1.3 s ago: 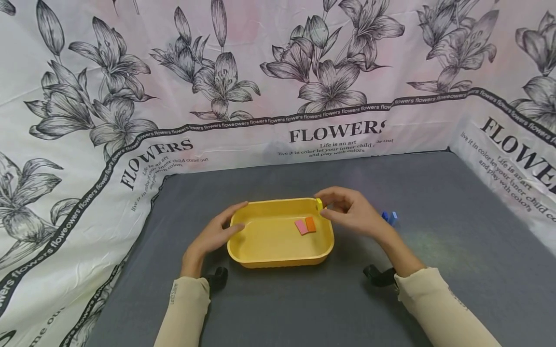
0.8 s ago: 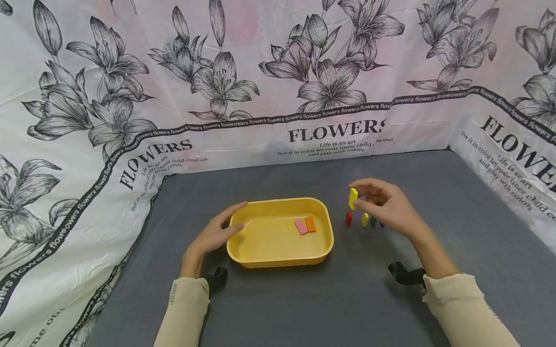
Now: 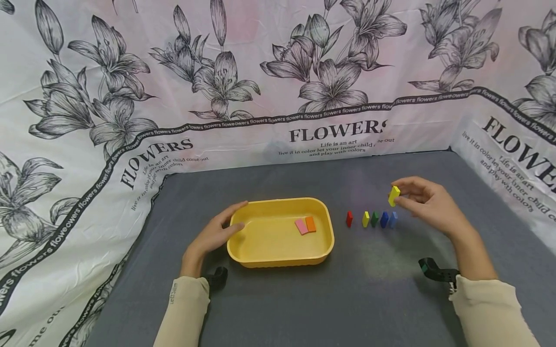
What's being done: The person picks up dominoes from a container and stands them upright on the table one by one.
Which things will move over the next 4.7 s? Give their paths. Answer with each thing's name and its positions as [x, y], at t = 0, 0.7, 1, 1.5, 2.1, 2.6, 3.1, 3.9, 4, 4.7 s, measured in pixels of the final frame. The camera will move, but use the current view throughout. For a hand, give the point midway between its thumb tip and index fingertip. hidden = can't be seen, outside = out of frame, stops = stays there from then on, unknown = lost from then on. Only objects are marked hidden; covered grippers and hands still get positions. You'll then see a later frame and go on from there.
yellow domino: [394, 196] [405, 202] [403, 206] [403, 216] stops
right hand: [395, 193] [407, 199] [406, 204] [404, 214] [403, 218] [401, 217] [405, 207] [381, 198] [376, 198] [329, 212]

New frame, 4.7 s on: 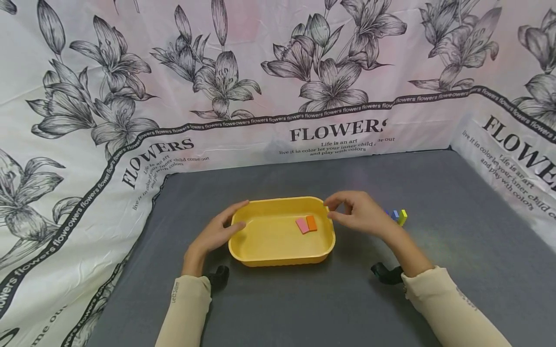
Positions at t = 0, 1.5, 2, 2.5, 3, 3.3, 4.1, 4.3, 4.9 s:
pink domino: [302, 226] hidden [295, 226] [295, 227] [295, 227] [295, 225] [288, 215] [288, 215] [307, 213]
right hand: [330, 211] [304, 224] [299, 226] [301, 228] [303, 228] [295, 225] [290, 217] [291, 216] [309, 212]

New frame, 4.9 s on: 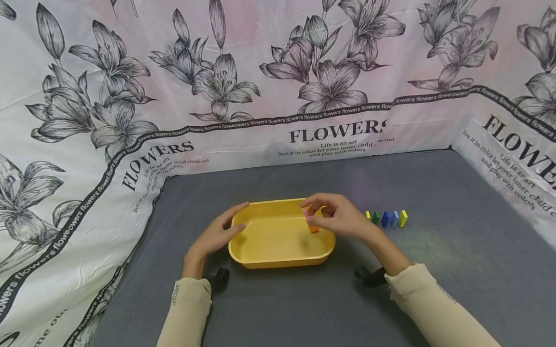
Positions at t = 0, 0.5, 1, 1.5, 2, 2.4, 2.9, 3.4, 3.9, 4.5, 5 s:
pink domino: [307, 214] [332, 204] [369, 195] [396, 190] [414, 195] [414, 208] [412, 217] stops
right hand: [308, 213] [334, 205] [370, 193] [397, 188] [415, 194] [416, 208] [413, 215] [413, 216] [414, 214] [411, 192] [373, 195]

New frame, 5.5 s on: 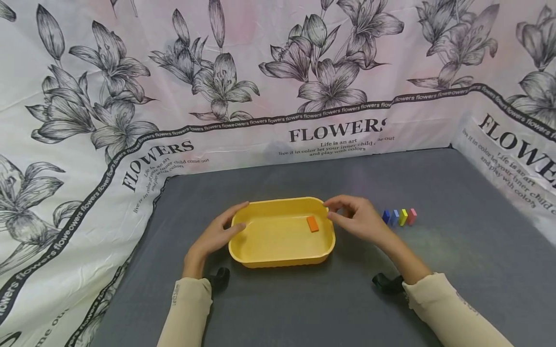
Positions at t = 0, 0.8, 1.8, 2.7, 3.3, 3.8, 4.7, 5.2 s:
orange domino: [313, 224] hidden [299, 224] [297, 227] [296, 227] [297, 223] [315, 205] [333, 198]
right hand: [330, 211] [315, 221] [305, 224] [305, 228] [302, 228] [297, 224] [316, 206] [335, 199]

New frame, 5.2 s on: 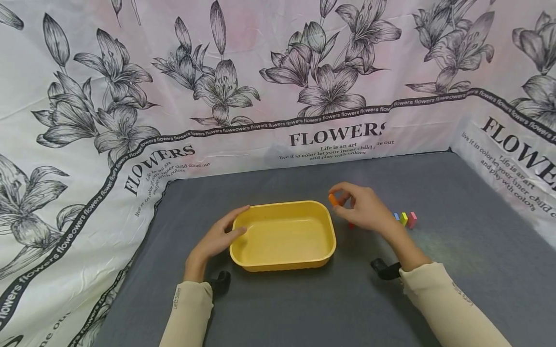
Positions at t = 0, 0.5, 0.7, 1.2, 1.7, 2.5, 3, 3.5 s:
orange domino: [334, 200] [370, 191] [387, 190] [428, 197] [424, 213] [421, 220] [420, 220] hidden
right hand: [336, 202] [371, 191] [388, 189] [427, 196] [426, 212] [421, 217] [421, 218] unknown

